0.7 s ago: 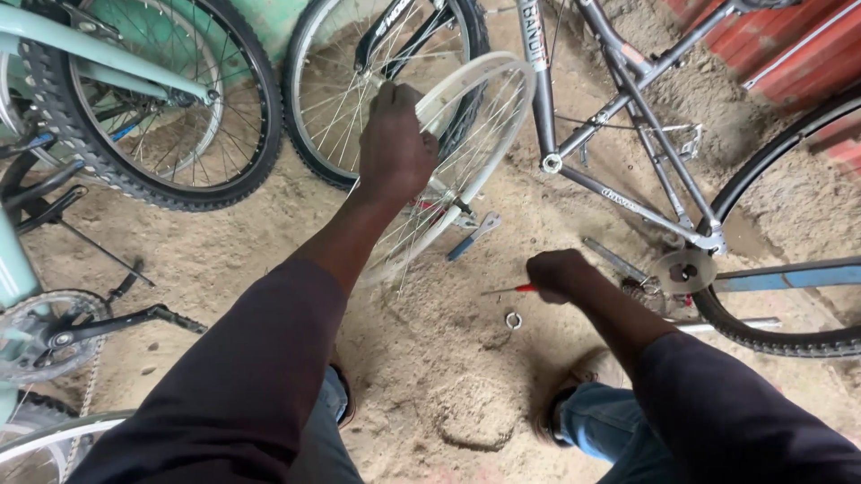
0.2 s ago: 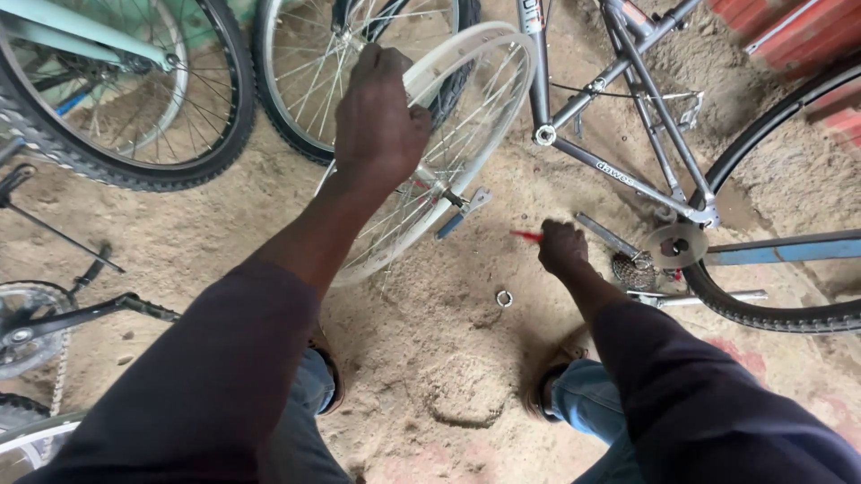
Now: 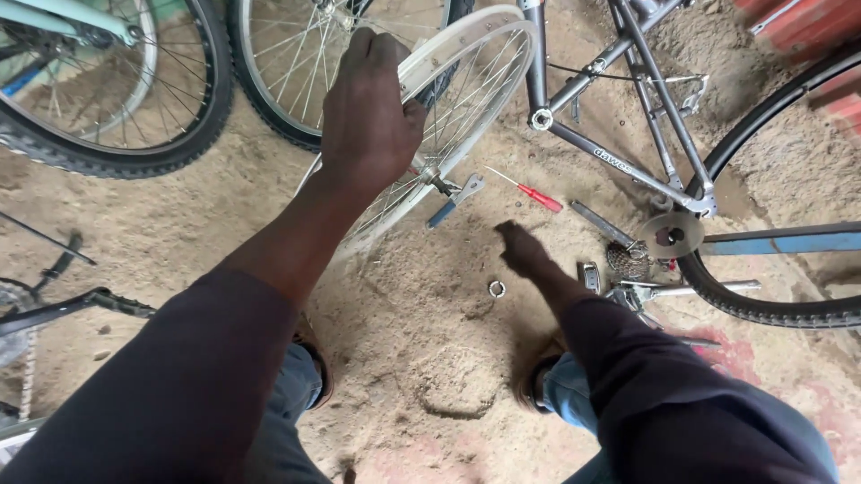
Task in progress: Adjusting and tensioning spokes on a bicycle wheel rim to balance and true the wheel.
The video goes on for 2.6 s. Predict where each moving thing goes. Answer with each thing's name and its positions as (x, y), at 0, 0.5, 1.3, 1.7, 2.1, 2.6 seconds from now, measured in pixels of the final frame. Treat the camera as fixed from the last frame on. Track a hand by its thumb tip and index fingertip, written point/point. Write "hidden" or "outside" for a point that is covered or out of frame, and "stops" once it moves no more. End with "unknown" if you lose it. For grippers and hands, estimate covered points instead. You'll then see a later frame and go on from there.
left hand: (401, 103)/(398, 66) (395, 103)/(390, 69) (397, 106)/(397, 67) (399, 112)/(400, 71) (380, 96)/(374, 65) (387, 110)/(382, 76)
right hand: (509, 254)/(497, 229) (480, 276)/(470, 265) (498, 224)/(500, 226) (492, 251)/(484, 247) (529, 222)/(522, 214) (515, 206)/(521, 204)

